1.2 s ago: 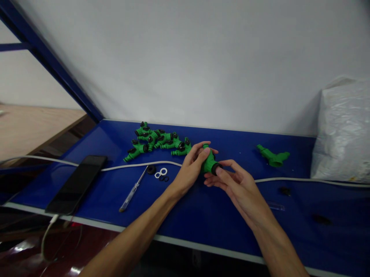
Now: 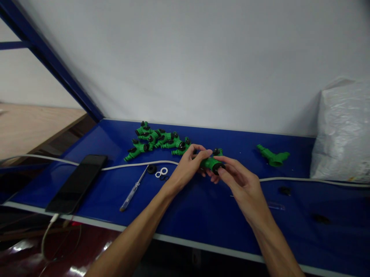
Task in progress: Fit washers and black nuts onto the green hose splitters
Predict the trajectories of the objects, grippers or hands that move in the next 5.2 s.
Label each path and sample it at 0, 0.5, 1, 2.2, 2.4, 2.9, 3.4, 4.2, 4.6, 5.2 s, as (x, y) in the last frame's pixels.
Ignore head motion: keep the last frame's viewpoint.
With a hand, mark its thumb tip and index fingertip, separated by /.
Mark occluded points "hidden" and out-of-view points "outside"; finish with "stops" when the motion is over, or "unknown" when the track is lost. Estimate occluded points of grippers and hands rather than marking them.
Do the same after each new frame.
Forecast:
green hose splitter with black knobs: (210, 162) (212, 166) (212, 164) (215, 162) (216, 163) (216, 165) (213, 169) (212, 171) (211, 173) (209, 170)
left hand: (213, 150)/(207, 152) (211, 154)/(214, 152) (211, 153)/(215, 150) (213, 152)/(217, 149) (214, 153)/(217, 148) (214, 153)/(219, 151) (215, 153)/(211, 174) (215, 155)/(213, 172) (215, 156)/(218, 166) (212, 154)/(215, 162)
right hand: (218, 168)/(214, 160) (216, 169)/(210, 160) (216, 169)/(210, 159) (220, 168)/(214, 157) (220, 166)/(215, 158) (220, 168)/(214, 159) (214, 173)/(210, 162) (213, 173)/(210, 168) stops

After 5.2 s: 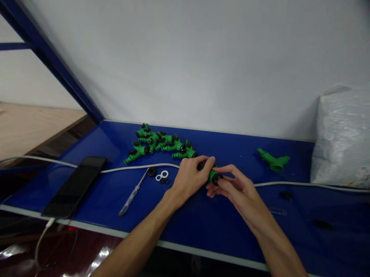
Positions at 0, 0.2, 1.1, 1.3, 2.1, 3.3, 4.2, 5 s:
green hose splitter with black knobs: (210, 174) (210, 173) (215, 164) (219, 164) (230, 159) (195, 141) (197, 144) (194, 141)
left hand: (214, 158)/(217, 165) (214, 158)/(216, 163) (201, 144)/(211, 151) (198, 142)/(210, 148) (222, 162)/(220, 164) (183, 207)/(191, 216) (184, 203)/(191, 212) (184, 203)/(190, 212)
right hand: (216, 176)/(214, 173) (216, 177)/(215, 175) (211, 177)/(220, 168) (210, 177)/(224, 172) (222, 169)/(226, 162) (197, 146)/(207, 142) (199, 150)/(198, 151) (263, 160)/(269, 158)

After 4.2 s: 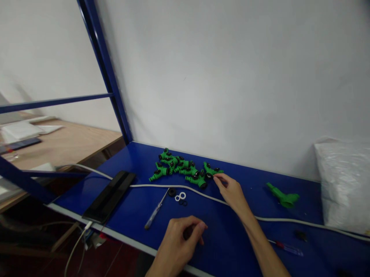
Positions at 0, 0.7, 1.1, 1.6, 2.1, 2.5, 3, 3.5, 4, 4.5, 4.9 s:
green hose splitter: (284, 198) (284, 196) (254, 183) (225, 179) (223, 180) (227, 182) (221, 191) (225, 193) (219, 228) (221, 232) (219, 233)
small black valve knob: (300, 235) (300, 235) (300, 235) (300, 235) (300, 235) (300, 235) (300, 235) (300, 235) (300, 235) (301, 234) (300, 223)
left hand: (205, 222)/(208, 234) (204, 221)/(208, 234) (205, 214)/(209, 219) (227, 172)/(230, 181) (220, 170)/(224, 175) (223, 174)/(229, 180) (221, 172)/(225, 180) (233, 192)/(225, 179) (213, 220)/(207, 212) (223, 238)/(216, 215) (221, 246)/(218, 216)
right hand: (215, 177)/(212, 178) (274, 194)/(280, 193) (252, 187)/(249, 178) (227, 189)/(227, 176) (222, 193)/(229, 189) (235, 186)/(230, 189) (225, 196)/(219, 187) (231, 195)/(221, 189) (234, 228)/(227, 225) (296, 229)/(295, 223) (308, 226)/(298, 219)

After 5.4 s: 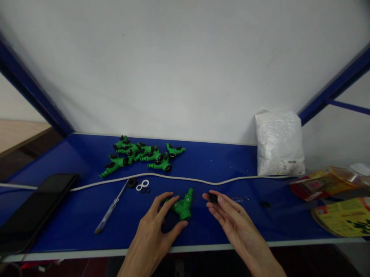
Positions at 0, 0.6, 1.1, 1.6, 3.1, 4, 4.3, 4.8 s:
small black valve knob: (213, 198) (196, 197) (186, 198) hidden (188, 197) (187, 198) stops
tiny metal screw: (247, 199) (247, 199) (247, 199) (247, 199) (247, 196) (186, 197) hidden hidden
right hand: (219, 198)/(211, 193) (195, 200)/(197, 194) (190, 199)/(179, 199) (186, 202)/(178, 200) (249, 197)/(250, 198) (190, 196)/(189, 201) (187, 195)/(183, 201) (189, 208)/(183, 198)

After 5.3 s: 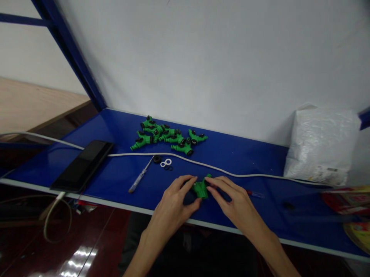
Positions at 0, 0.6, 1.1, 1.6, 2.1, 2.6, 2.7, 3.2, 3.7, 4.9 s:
screwdriver with red and blue handle: (252, 193) (252, 193) (252, 193) (249, 193) (250, 198) (265, 175) (262, 170) (237, 166) (235, 170) (230, 172)
right hand: (210, 188)/(204, 180) (215, 181)/(205, 180) (211, 179)/(203, 184) (252, 196)/(249, 190) (250, 205)/(247, 195) (252, 179)/(251, 176) (254, 171)/(249, 171) (229, 168)/(227, 170) (227, 173)/(225, 172) (229, 174)/(218, 167)

